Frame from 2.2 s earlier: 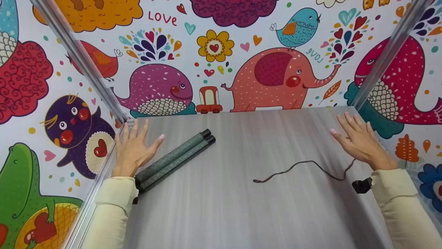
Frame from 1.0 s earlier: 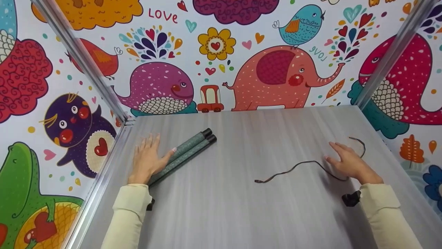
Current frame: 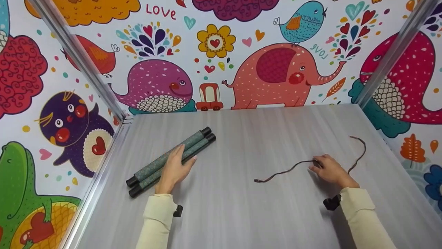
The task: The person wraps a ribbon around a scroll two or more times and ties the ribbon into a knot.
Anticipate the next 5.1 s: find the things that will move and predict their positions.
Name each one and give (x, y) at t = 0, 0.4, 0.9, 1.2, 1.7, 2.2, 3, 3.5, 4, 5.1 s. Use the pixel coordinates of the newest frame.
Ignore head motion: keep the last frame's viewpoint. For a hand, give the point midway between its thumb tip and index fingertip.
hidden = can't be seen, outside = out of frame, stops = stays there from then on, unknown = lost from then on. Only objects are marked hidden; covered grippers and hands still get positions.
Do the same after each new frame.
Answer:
thin brown ribbon: (315, 162) (313, 165) (303, 169) (292, 169) (264, 175) (254, 178) (257, 178) (257, 181) (257, 181) (251, 175)
left hand: (189, 154) (204, 161) (222, 169) (229, 168) (247, 170) (254, 173) (244, 182) (229, 185) (212, 181) (195, 178)
right hand: (310, 166) (311, 170) (303, 175) (293, 173) (265, 180) (254, 185) (259, 183) (260, 184) (265, 187) (288, 180)

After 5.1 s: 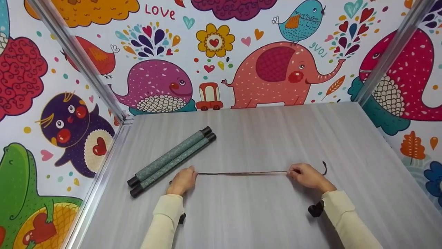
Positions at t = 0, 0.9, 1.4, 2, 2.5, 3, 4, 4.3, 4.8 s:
left hand: (196, 178) (189, 175) (189, 174) (188, 174) (188, 174) (180, 170) (160, 170) stops
right hand: (289, 178) (299, 173) (303, 171) (309, 169) stops

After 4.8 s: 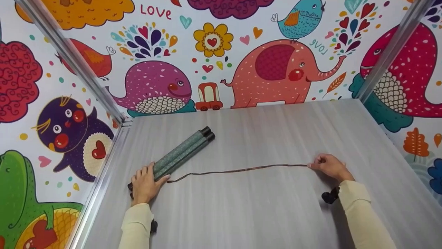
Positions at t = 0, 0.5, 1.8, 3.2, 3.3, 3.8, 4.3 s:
green patterned scroll with dark end caps: (172, 161) (172, 161) (168, 160) (186, 148) (190, 150) (207, 152) (226, 158)
left hand: (160, 173) (162, 170) (159, 173) (190, 156) (192, 155) (207, 159) (223, 165)

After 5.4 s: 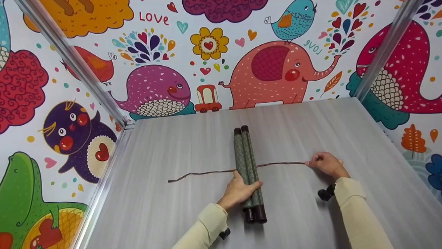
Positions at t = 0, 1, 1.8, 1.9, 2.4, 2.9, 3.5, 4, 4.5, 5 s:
thin brown ribbon: (260, 166) (262, 166) (263, 165) (263, 165) (264, 165) (262, 164) (237, 170) (226, 170) (221, 171) (228, 170)
left hand: (247, 178) (253, 181) (255, 180) (255, 180) (256, 180) (257, 178) (263, 179) (256, 186) (257, 187) (262, 192)
right hand: (310, 167) (310, 167) (309, 167) (309, 167) (308, 162) (280, 143) (238, 152) (225, 172) (223, 179) (234, 172)

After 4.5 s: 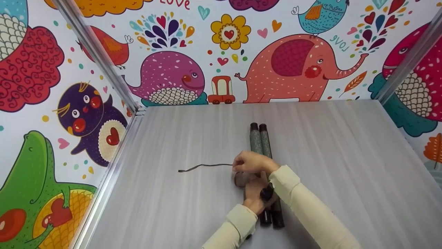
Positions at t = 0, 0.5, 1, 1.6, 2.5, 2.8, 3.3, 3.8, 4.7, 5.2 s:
thin brown ribbon: (233, 166) (239, 165) (239, 165) (239, 167) (252, 155) (261, 158) (264, 161) stops
left hand: (268, 185) (273, 190) (271, 189) (269, 178) (269, 175) (269, 176) (269, 174) (267, 170) (263, 167) (263, 167)
right hand: (234, 174) (245, 168) (246, 167) (245, 167) (263, 150) (278, 152) (295, 161) (299, 175) (274, 165) (266, 165)

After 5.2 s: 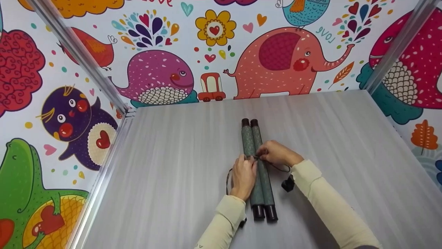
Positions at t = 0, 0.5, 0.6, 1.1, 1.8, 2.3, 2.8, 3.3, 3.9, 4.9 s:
right hand: (258, 160) (259, 162) (259, 162) (255, 157) (258, 158) (261, 159) (270, 153) (278, 154) (280, 157) (279, 164)

